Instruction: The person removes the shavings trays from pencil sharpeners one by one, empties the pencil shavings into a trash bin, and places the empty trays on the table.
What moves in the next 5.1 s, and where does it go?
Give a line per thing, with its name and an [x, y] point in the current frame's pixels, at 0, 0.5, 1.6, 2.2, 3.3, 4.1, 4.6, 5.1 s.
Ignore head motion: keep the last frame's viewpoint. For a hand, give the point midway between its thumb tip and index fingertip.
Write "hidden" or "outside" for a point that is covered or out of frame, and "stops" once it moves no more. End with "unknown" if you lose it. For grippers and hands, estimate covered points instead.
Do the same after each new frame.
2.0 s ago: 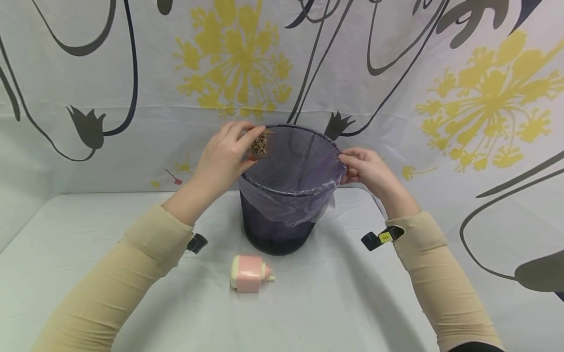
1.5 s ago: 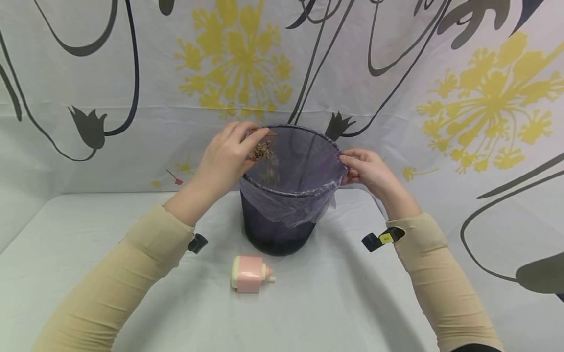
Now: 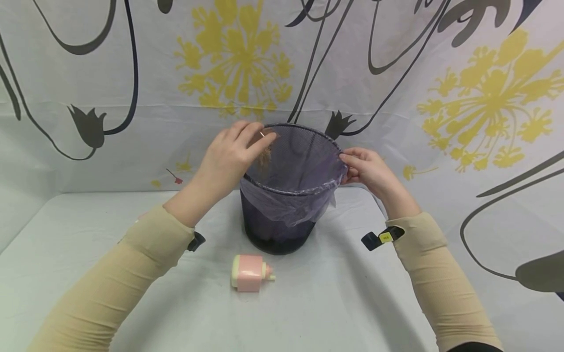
left hand: [267, 139] [271, 142] [274, 145] [273, 150] [274, 154] [270, 155] [264, 152] [261, 151]

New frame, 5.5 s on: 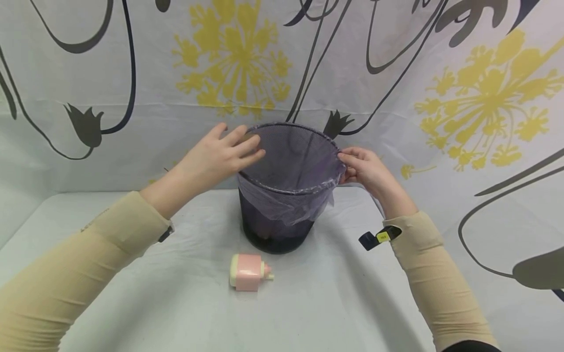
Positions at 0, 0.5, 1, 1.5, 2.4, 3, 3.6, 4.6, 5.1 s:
clear pink shavings tray: hidden hidden hidden hidden [247, 142] [238, 137] [232, 142] [220, 146] [212, 151]
left hand: [254, 151] [257, 149] [255, 151] [254, 150] [251, 147] [247, 137] [236, 142] [219, 148] [211, 155]

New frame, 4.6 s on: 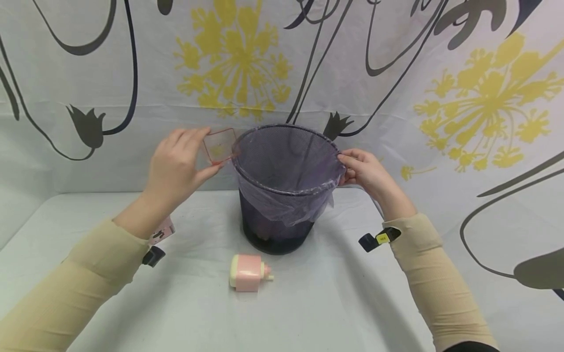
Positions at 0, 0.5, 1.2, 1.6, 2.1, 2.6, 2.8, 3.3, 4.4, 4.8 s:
clear pink shavings tray: [220, 147] [212, 152] [205, 169] [204, 178] [202, 192] [203, 205] [203, 209] [204, 219] [203, 230] [205, 235]
left hand: [219, 149] [211, 156] [206, 175] [204, 185] [202, 197] [202, 209] [202, 213] [203, 222] [202, 234] [203, 239]

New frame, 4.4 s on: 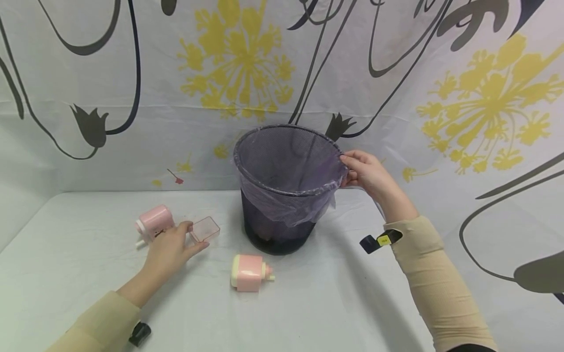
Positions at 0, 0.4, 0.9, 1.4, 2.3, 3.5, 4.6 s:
clear pink shavings tray: [204, 231] [206, 235] [205, 241] [205, 244] [203, 245] stops
left hand: [203, 235] [204, 240] [203, 244] [202, 248] [203, 251] [198, 252] [175, 230]

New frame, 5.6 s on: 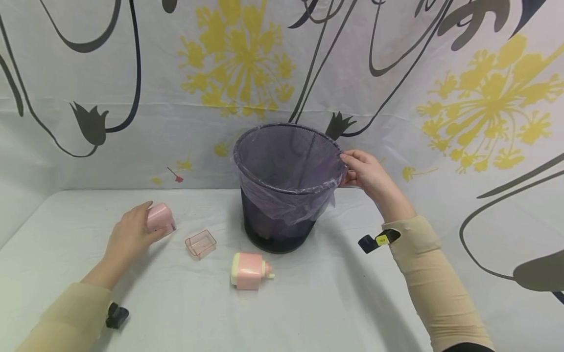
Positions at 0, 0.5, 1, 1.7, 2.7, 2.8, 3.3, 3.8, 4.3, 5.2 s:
pink pencil sharpener with black print: [157, 220] [158, 221] [158, 221] [160, 222] [167, 219] [169, 219] [173, 221] [176, 220] [183, 220] [197, 233]
left hand: [163, 217] [161, 217] [161, 218] [163, 217] [171, 216] [172, 216] [177, 219] [181, 217] [190, 217] [204, 231]
right hand: [344, 157] [344, 157] [344, 157] [344, 157] [347, 154] [348, 153] [351, 153] [358, 155] [360, 168] [317, 219]

